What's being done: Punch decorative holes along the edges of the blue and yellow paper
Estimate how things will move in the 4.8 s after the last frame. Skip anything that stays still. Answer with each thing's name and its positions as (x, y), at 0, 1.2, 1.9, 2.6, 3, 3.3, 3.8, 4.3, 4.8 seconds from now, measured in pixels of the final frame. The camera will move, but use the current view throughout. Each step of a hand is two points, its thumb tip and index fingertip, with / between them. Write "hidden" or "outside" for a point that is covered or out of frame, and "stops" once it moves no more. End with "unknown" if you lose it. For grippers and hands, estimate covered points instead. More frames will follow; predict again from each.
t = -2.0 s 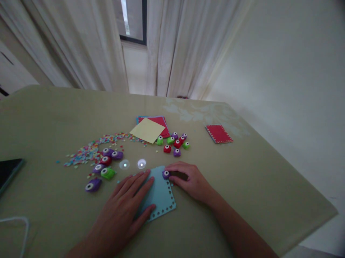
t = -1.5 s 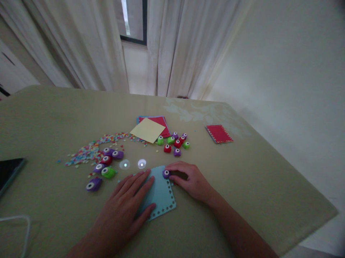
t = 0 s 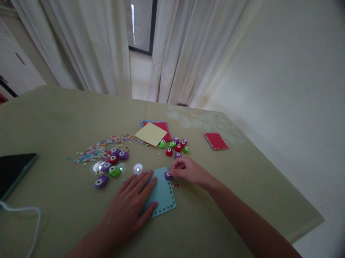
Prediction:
light blue paper sheet: (155, 193) (155, 193) (149, 195) (152, 200) (162, 232) (161, 234) (162, 238) stops
purple craft punch: (169, 176) (169, 176) (175, 160) stops
small punched paper scraps: (176, 185) (176, 185) (176, 185) (188, 172) (178, 171) (177, 175) (174, 174) (157, 164) (141, 154)
left hand: (154, 200)/(158, 179) (154, 200)/(158, 180) (145, 196)/(150, 176) (147, 203)/(156, 182) (159, 248)/(171, 220) (158, 253)/(171, 220) (168, 229)/(178, 203) (172, 193)/(174, 175) (191, 209)/(194, 196)
right hand: (164, 175)/(174, 172) (168, 176)/(174, 171) (183, 167)/(181, 165) (195, 164)/(190, 163) (178, 171)/(171, 167) (180, 165)/(182, 158) (183, 166)/(178, 159) (202, 159)/(193, 160) (196, 161)/(189, 165)

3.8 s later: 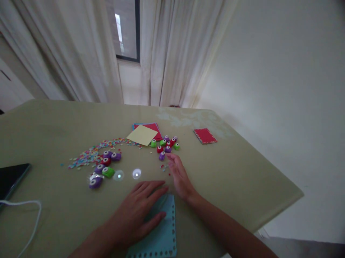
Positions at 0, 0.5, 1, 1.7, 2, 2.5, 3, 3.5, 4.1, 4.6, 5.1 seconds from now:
small punched paper scraps: (165, 168) (147, 161) (131, 154) stops
left hand: (161, 216)/(169, 193) (164, 186)/(166, 169) (180, 196)/(184, 186) (152, 166)/(156, 163) (182, 202)/(180, 201) (181, 196)/(179, 199) (177, 197)/(179, 194) (178, 195)/(179, 196) (167, 178)/(167, 181) (169, 197)/(172, 191) (128, 145)/(123, 147)
right hand: (171, 159)/(168, 155) (189, 152)/(182, 154) (183, 154)/(178, 159) (184, 151)/(179, 157) (185, 151)/(181, 157) (185, 151)/(182, 156) (184, 151)/(180, 156) stops

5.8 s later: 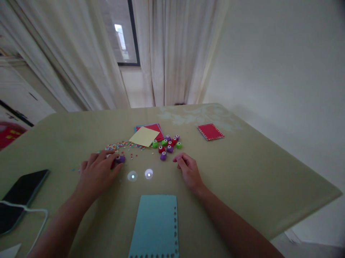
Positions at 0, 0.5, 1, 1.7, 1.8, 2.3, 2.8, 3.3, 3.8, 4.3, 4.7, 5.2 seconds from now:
light blue paper sheet: (156, 224) (156, 224) (154, 214) (149, 198) (149, 198) (151, 198) (151, 197) (151, 197) stops
purple craft punch: (120, 159) (162, 179) (168, 165) (167, 168) (168, 168) (168, 170) (166, 170) (164, 172) (162, 173) stops
left hand: (119, 162)/(119, 159) (156, 182)/(158, 177) (163, 220)/(167, 200) (155, 198)/(155, 177) (154, 200)/(157, 177) (155, 199)/(156, 178) (155, 197)/(156, 177) (155, 196)/(156, 175) (157, 199)/(158, 176) stops
right hand: (175, 155)/(174, 162) (154, 186)/(154, 175) (166, 172)/(168, 162) (163, 171)/(165, 170) (164, 171)/(167, 170) (166, 173)/(164, 171) (165, 171)/(164, 171) (164, 172)/(163, 172) (162, 173)/(160, 173) (162, 174)/(161, 173) (162, 173)/(162, 172) (163, 172)/(167, 173)

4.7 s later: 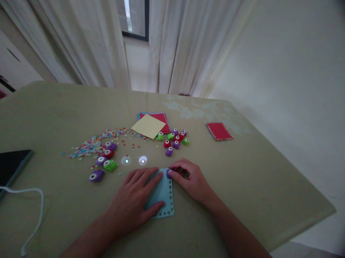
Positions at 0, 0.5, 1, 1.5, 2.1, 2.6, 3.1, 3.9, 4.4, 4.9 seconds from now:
light blue paper sheet: (155, 193) (155, 193) (155, 193) (155, 193) (154, 199) (156, 197) (157, 197) (150, 180) stops
purple craft punch: (170, 173) (171, 173) (171, 173) (173, 173) (179, 149) stops
green craft punch: (110, 165) (110, 165) (110, 165) (110, 165) (110, 165) (127, 165) (173, 168) (173, 175) stops
left hand: (160, 199)/(164, 175) (160, 197)/(164, 175) (161, 197)/(164, 175) (160, 196)/(164, 175) (146, 183)/(154, 170) (130, 165)/(132, 163) (162, 198)/(160, 181) (154, 193)/(159, 172) (153, 190)/(158, 170) (153, 189)/(156, 168)
right hand: (169, 172)/(168, 169) (170, 170)/(173, 171) (169, 172)/(176, 172) (170, 171)/(178, 170) (176, 156)/(176, 153) (171, 162)/(170, 162) (170, 178)/(167, 166) (175, 177)/(170, 172) stops

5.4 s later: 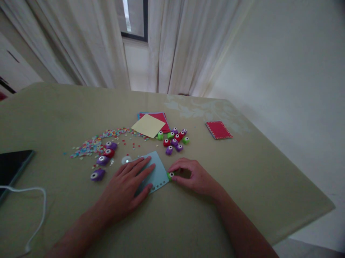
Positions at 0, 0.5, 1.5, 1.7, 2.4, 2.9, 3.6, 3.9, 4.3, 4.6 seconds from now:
green craft punch: (171, 176) (170, 173) (168, 176) (168, 177) (169, 176) (168, 177) (168, 177) (169, 177) (175, 176) (179, 152)
right hand: (171, 178)/(168, 173) (170, 174)/(170, 171) (169, 178)/(166, 174) (170, 179)/(166, 175) (170, 177)/(168, 171) (165, 178)/(176, 173) (167, 178)/(179, 180) (167, 178)/(180, 181) (174, 176)/(182, 174) (186, 154)/(186, 152)

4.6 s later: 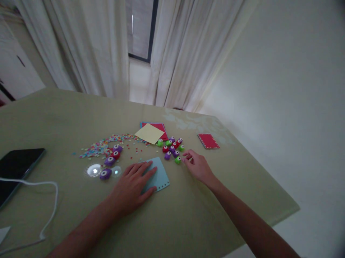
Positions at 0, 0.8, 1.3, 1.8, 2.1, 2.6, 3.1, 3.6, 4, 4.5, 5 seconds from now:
purple craft punch: (109, 161) (133, 162) (173, 169) (171, 170) (171, 169) (171, 171) (169, 175) stops
left hand: (153, 183)/(157, 169) (138, 164)/(135, 159) (157, 190)/(161, 170) (156, 185)/(159, 168) (156, 185)/(158, 168) (156, 184)/(157, 167) (155, 184)/(155, 166) stops
right hand: (182, 158)/(182, 157) (168, 169)/(166, 166) (171, 172)/(173, 165) (171, 166)/(173, 168) (171, 165)/(174, 168) (169, 169)/(174, 169) (167, 174)/(171, 173) (167, 172)/(166, 172) (168, 174)/(167, 174) stops

